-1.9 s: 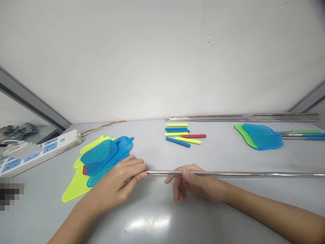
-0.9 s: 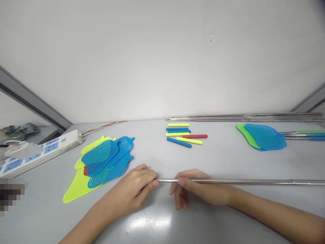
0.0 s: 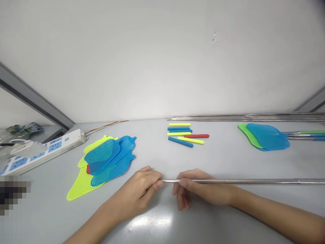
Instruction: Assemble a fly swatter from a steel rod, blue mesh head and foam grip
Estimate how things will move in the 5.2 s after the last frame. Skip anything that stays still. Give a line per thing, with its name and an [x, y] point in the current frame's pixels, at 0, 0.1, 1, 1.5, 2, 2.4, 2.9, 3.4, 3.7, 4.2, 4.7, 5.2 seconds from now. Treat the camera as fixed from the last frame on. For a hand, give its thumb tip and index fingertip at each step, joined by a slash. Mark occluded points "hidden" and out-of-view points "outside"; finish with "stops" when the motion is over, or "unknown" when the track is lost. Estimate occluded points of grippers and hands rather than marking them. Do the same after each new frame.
telescopic steel rod: [244, 181] [243, 181] [242, 184] [243, 184] [243, 196] [244, 191] [243, 187] [242, 190] [241, 190] [242, 168] [247, 176] [246, 180]
left hand: [163, 182]/[155, 194] [163, 182]/[156, 194] [165, 184]/[159, 196] [166, 184]/[162, 196] [165, 177]/[168, 181] [165, 180]/[171, 180] [160, 175]/[165, 176] [155, 167]/[159, 171] [147, 155]/[149, 162] [145, 152]/[145, 160] [151, 157]/[150, 163] [154, 164]/[151, 172]
right hand: [180, 179]/[175, 196] [181, 179]/[176, 196] [179, 181]/[176, 197] [179, 182]/[176, 199] [179, 181]/[169, 191] [178, 182]/[167, 193] [178, 177]/[166, 189] [179, 174]/[171, 186] [183, 169]/[177, 184] [199, 152]/[192, 173] [192, 158]/[187, 179] [188, 162]/[183, 185]

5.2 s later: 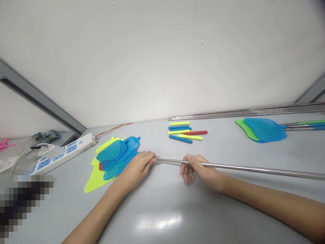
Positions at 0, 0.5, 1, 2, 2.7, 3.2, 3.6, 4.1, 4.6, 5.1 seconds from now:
telescopic steel rod: [238, 167] [235, 165] [235, 163] [233, 162] [236, 163] [237, 155] [237, 165] [239, 174] stops
left hand: [156, 159]/[154, 166] [156, 161]/[154, 169] [159, 162]/[155, 172] [162, 164]/[157, 175] [165, 166]/[160, 179] [168, 166]/[161, 179] [166, 164]/[159, 172] [169, 174]/[161, 182] [175, 183]/[166, 190] [177, 185]/[175, 195]
right hand: [186, 155]/[182, 174] [185, 155]/[186, 182] [185, 156]/[184, 182] [185, 156]/[185, 183] [184, 158]/[185, 185] [184, 155]/[184, 183] [182, 158]/[180, 175] [185, 166]/[190, 190] [183, 173]/[186, 196] [180, 173]/[185, 202]

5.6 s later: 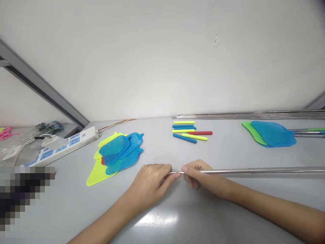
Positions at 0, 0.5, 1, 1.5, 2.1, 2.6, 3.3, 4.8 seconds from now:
telescopic steel rod: [243, 171] [240, 154] [239, 158] [231, 172] [240, 180] [240, 177] [240, 181] [237, 174]
left hand: [177, 175]/[165, 183] [168, 163]/[160, 170] [167, 163]/[161, 171] [175, 169]/[163, 179] [176, 171]/[160, 183] [178, 173]/[168, 187] [179, 172]/[167, 185] [177, 171]/[162, 183]
right hand: [182, 168]/[192, 188] [191, 152]/[190, 170] [188, 153]/[184, 172] [185, 160]/[182, 180] [184, 165]/[187, 187] [183, 166]/[188, 189] [184, 165]/[185, 189] [182, 170]/[183, 187]

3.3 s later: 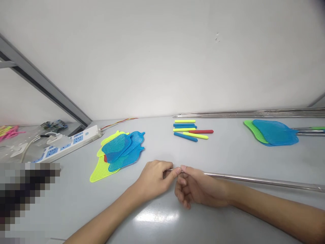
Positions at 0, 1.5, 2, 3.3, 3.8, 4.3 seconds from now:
telescopic steel rod: [240, 178] [236, 171] [236, 171] [239, 176] stops
left hand: [180, 169]/[168, 182] [178, 169]/[163, 180] [179, 168]/[170, 183] [163, 152]/[169, 164] stops
right hand: [184, 162]/[186, 185] [183, 167]/[183, 183] [182, 167]/[182, 183] [184, 161]/[182, 178] stops

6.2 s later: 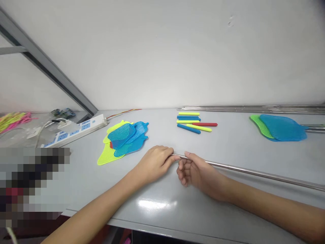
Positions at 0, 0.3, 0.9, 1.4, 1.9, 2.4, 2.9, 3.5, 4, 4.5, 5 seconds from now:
telescopic steel rod: [242, 170] [270, 182] [268, 207] [268, 193] [272, 172] [271, 173] [263, 168] [256, 162] [256, 154] [255, 161] [257, 161]
left hand: [179, 156]/[170, 163] [179, 157]/[170, 163] [178, 163]/[164, 166] [178, 162]/[165, 169] [181, 162]/[171, 172] [183, 161]/[172, 174] [183, 157]/[170, 165] [178, 156]/[165, 164] [182, 159]/[171, 172] [181, 159]/[173, 159] [180, 160]/[175, 164]
right hand: [187, 151]/[182, 169] [187, 151]/[184, 171] [189, 159]/[189, 183] [191, 156]/[190, 181] [185, 152]/[185, 175] [186, 154]/[184, 176] [187, 152]/[184, 171] [187, 150]/[183, 169] [187, 150]/[184, 172] [186, 156]/[184, 174] [184, 158]/[185, 175]

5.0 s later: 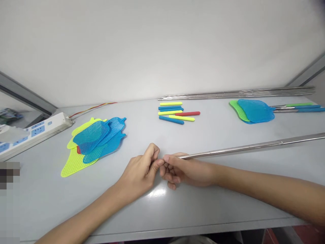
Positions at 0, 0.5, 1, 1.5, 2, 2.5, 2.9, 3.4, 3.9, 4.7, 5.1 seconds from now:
telescopic steel rod: [236, 149] [235, 151] [231, 152] [217, 158] [220, 145] [221, 143] [221, 145] [221, 148] [221, 147] [222, 149] [220, 150]
left hand: [161, 158]/[156, 163] [162, 156]/[161, 156] [161, 155]/[163, 157] [155, 155]/[153, 160] [152, 156]/[149, 163] [158, 169]/[155, 178] [160, 170]/[155, 182] [161, 171]/[157, 183] [161, 170]/[159, 183] [159, 165]/[155, 176] [155, 161]/[154, 164]
right hand: [165, 156]/[165, 176] [165, 153]/[164, 173] [166, 147]/[162, 170] [167, 146]/[172, 169] [171, 143]/[175, 165] [172, 150]/[184, 167] [169, 152]/[183, 170] [168, 155]/[181, 175] [167, 154]/[181, 175] [167, 151]/[181, 171] [168, 147]/[182, 166]

